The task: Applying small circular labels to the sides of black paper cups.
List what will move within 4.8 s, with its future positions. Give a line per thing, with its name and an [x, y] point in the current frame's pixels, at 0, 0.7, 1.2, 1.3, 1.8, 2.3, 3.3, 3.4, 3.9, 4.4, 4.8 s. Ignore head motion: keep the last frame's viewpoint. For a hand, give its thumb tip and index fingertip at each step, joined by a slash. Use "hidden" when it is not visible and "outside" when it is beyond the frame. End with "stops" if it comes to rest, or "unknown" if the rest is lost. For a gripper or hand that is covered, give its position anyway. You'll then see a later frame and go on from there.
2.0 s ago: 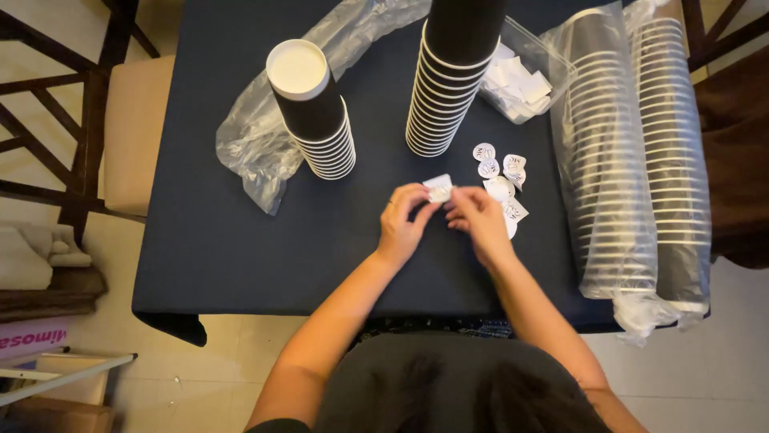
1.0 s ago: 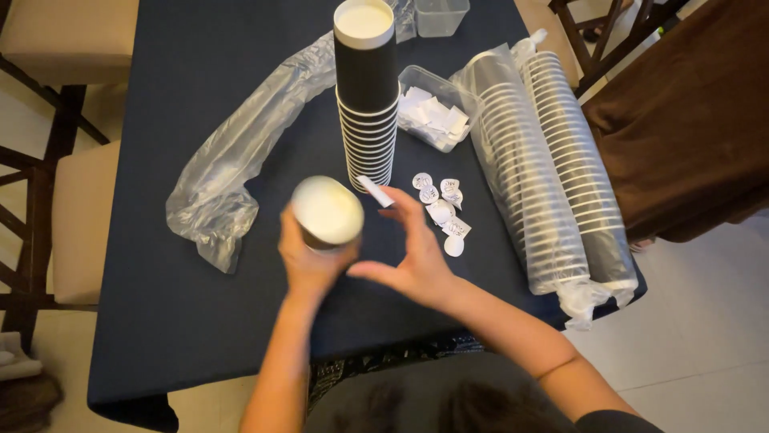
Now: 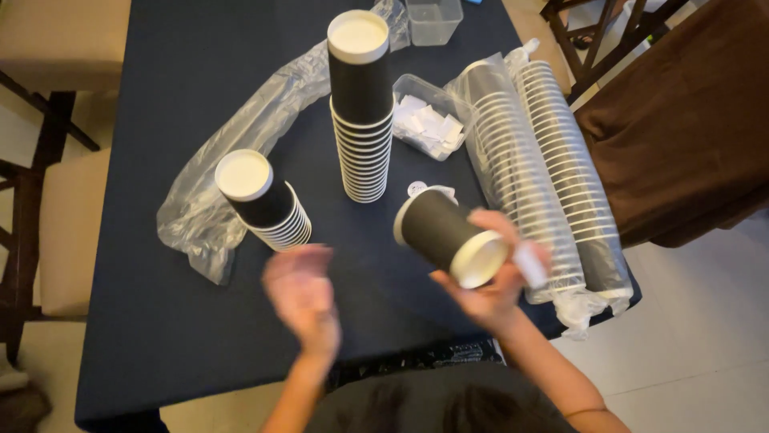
black paper cup: [448, 237] [376, 275] [373, 272] [371, 276] [376, 271] [384, 246] [391, 238] stops
square white logo label: [530, 266] [408, 301] [428, 265] [432, 255] [422, 249] [439, 226] [399, 241] stops
left hand: [324, 282]/[284, 255] [342, 264]/[381, 251] [360, 271]/[370, 250] [364, 277]/[360, 247] [390, 290]/[372, 262] [381, 240]/[371, 221] [390, 248]/[375, 219] [384, 244]/[372, 217] [379, 246]/[374, 219] [390, 251]/[374, 220] [393, 254]/[377, 222]
right hand: [428, 273]/[495, 226] [379, 320]/[414, 291] [395, 302]/[428, 268] [400, 298]/[429, 260] [416, 275]/[416, 252] [448, 232]/[441, 226] [400, 237]/[404, 233] [400, 239]/[404, 235] [399, 241]/[407, 238] [401, 243]/[408, 239] [396, 244]/[415, 243]

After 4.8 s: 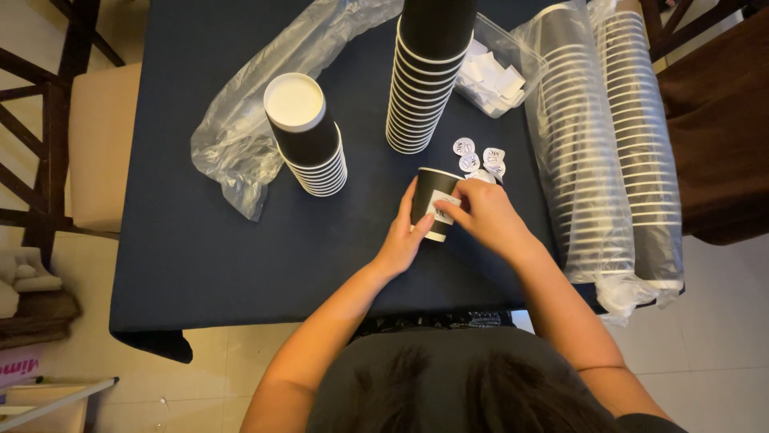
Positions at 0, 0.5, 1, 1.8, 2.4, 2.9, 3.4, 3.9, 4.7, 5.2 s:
black paper cup: [435, 203] [432, 200] [436, 204] [382, 146] stops
square white logo label: [505, 203] [505, 203] [505, 203] [505, 203] [509, 193] [446, 215] [435, 213] [430, 211] stops
left hand: [434, 216]/[419, 179] [422, 207]/[415, 180] [443, 232]/[407, 176] [401, 179]/[349, 147] [396, 206]/[394, 201] [426, 219]/[436, 216] [435, 223]/[429, 211] stops
right hand: [438, 206]/[457, 207] [437, 212]/[457, 209] [467, 194]/[466, 210] [495, 178]/[500, 174] [507, 191]/[514, 192] [436, 229]/[438, 222] [442, 226]/[440, 222] stops

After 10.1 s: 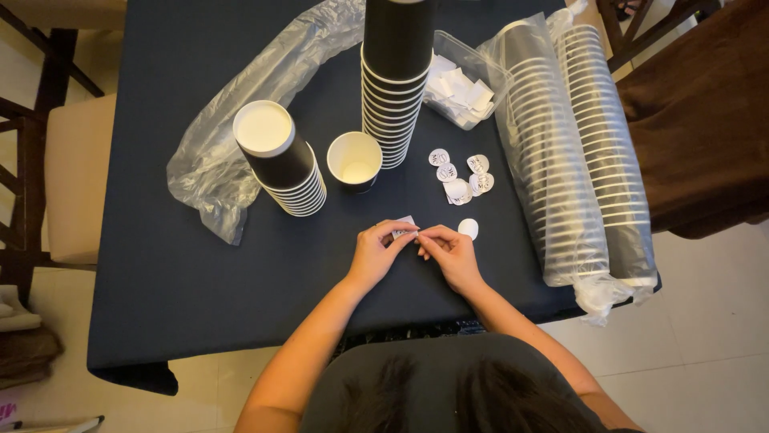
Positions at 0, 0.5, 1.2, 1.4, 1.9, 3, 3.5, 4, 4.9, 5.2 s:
square white logo label: [404, 227] [405, 226] [404, 227] [403, 227] [404, 227] [404, 227] [405, 234] [400, 220] [388, 210] [232, 61]
left hand: [414, 235]/[415, 227] [414, 235]/[415, 228] [413, 235]/[413, 228] [412, 235]/[414, 227] [413, 236]/[414, 229] [413, 236]/[414, 229] [421, 246]/[411, 229] [387, 217]/[384, 218] [334, 224]/[263, 197] [314, 175]/[253, 143]
right hand: [422, 238]/[417, 235] [423, 238]/[419, 235] [422, 236]/[419, 234] [423, 237]/[419, 235] [423, 238]/[419, 235] [423, 238]/[419, 236] [421, 243]/[420, 241] [479, 168]/[474, 176] [400, 208]/[401, 193] [239, 187]/[249, 82]

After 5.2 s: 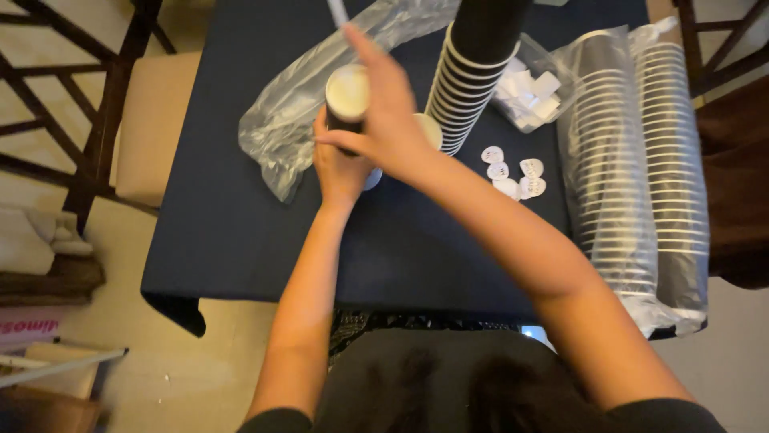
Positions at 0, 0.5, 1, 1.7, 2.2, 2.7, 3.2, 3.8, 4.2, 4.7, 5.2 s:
black paper cup: [348, 106] [499, 126] [455, 210] [459, 206] [463, 205] [463, 207] [461, 211] [471, 208] [429, 115] [413, 132] [413, 132]
square white logo label: [338, 12] [663, 64] [521, 196] [490, 216] [485, 216] [484, 217] [475, 218] [486, 230] hidden hidden hidden
round white logo label: [512, 226] [512, 226] [512, 226] [512, 226] [512, 226] [512, 226] [512, 226] [512, 226] [512, 226] [512, 226] [483, 220]
left hand: [377, 143]/[327, 103] [374, 191]/[308, 154] [475, 232]/[451, 191] [452, 198]/[431, 178] [467, 215]/[425, 176] [464, 216]/[427, 178] [469, 223]/[430, 183] [476, 234]/[433, 177] [452, 137]/[394, 98] [449, 164]/[408, 128] [484, 230]/[495, 206]
right hand: [315, 137]/[349, 34] [500, 175]/[696, 117] [461, 253]/[542, 210] [498, 218]/[502, 215] [491, 221]/[498, 227] [488, 220]/[496, 227] [487, 216]/[515, 219] [519, 210]/[521, 222] [525, 213]/[529, 207] [506, 210]/[522, 200] [489, 234]/[495, 207]

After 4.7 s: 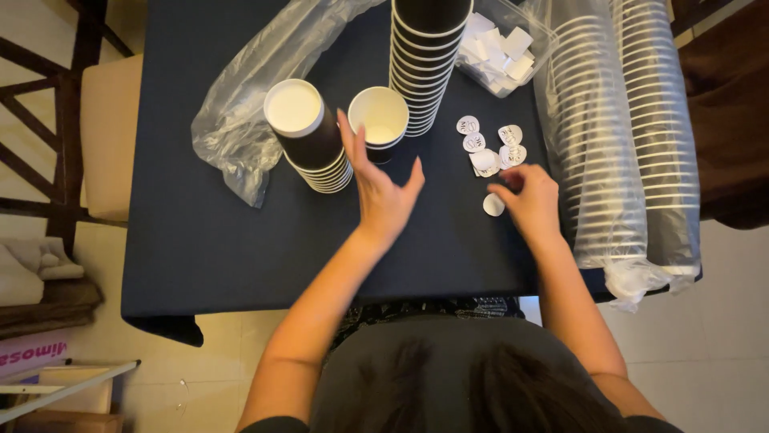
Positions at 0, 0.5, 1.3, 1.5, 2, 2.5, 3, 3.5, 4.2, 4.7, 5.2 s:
round white logo label: [494, 204] [465, 203] [444, 216] stops
square white logo label: [484, 164] [484, 164] [502, 157] [502, 141] [446, 153] [429, 175] [416, 176] [416, 176] [417, 176] [417, 176] [423, 174]
left hand: [415, 155]/[362, 125] [464, 216]/[472, 190] [437, 197]/[449, 188] [435, 199]/[447, 190] [434, 175]/[438, 163] [425, 180]/[427, 161] [427, 183]/[425, 165] [429, 184]/[424, 165] [432, 185]/[424, 166] [432, 185]/[425, 166] [421, 176]/[421, 176]
right hand: [487, 190]/[503, 178] [470, 220]/[473, 190] [508, 155]/[511, 141] [510, 138]/[515, 137] [451, 160]/[457, 164] [443, 169]/[449, 162] [434, 183]/[436, 178] [434, 184]/[433, 179] [437, 182]/[436, 179] [437, 183]/[435, 180] [441, 181]/[440, 177]

